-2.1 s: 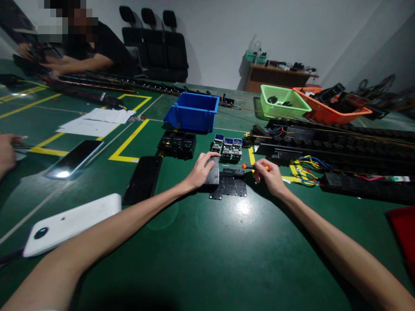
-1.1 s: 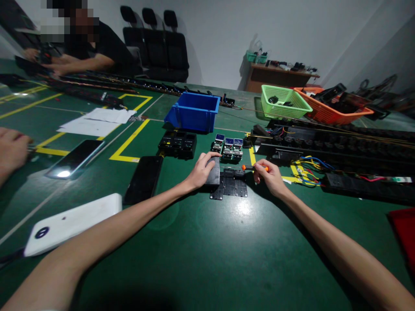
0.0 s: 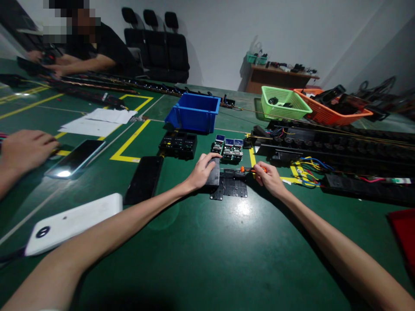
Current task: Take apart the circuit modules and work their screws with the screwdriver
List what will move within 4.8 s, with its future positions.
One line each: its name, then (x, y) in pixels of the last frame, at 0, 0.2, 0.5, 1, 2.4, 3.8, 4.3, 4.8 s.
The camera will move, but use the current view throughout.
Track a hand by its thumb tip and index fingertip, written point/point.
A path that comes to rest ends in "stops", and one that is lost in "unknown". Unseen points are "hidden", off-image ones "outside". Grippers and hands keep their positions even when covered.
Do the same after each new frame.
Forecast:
right hand: (254, 165)/(257, 175) (253, 169)/(255, 165) (253, 169)/(254, 167) (254, 167)/(257, 175) (252, 171)/(254, 167) (260, 163)/(259, 169) (256, 166)/(256, 169) (254, 167)/(255, 169)

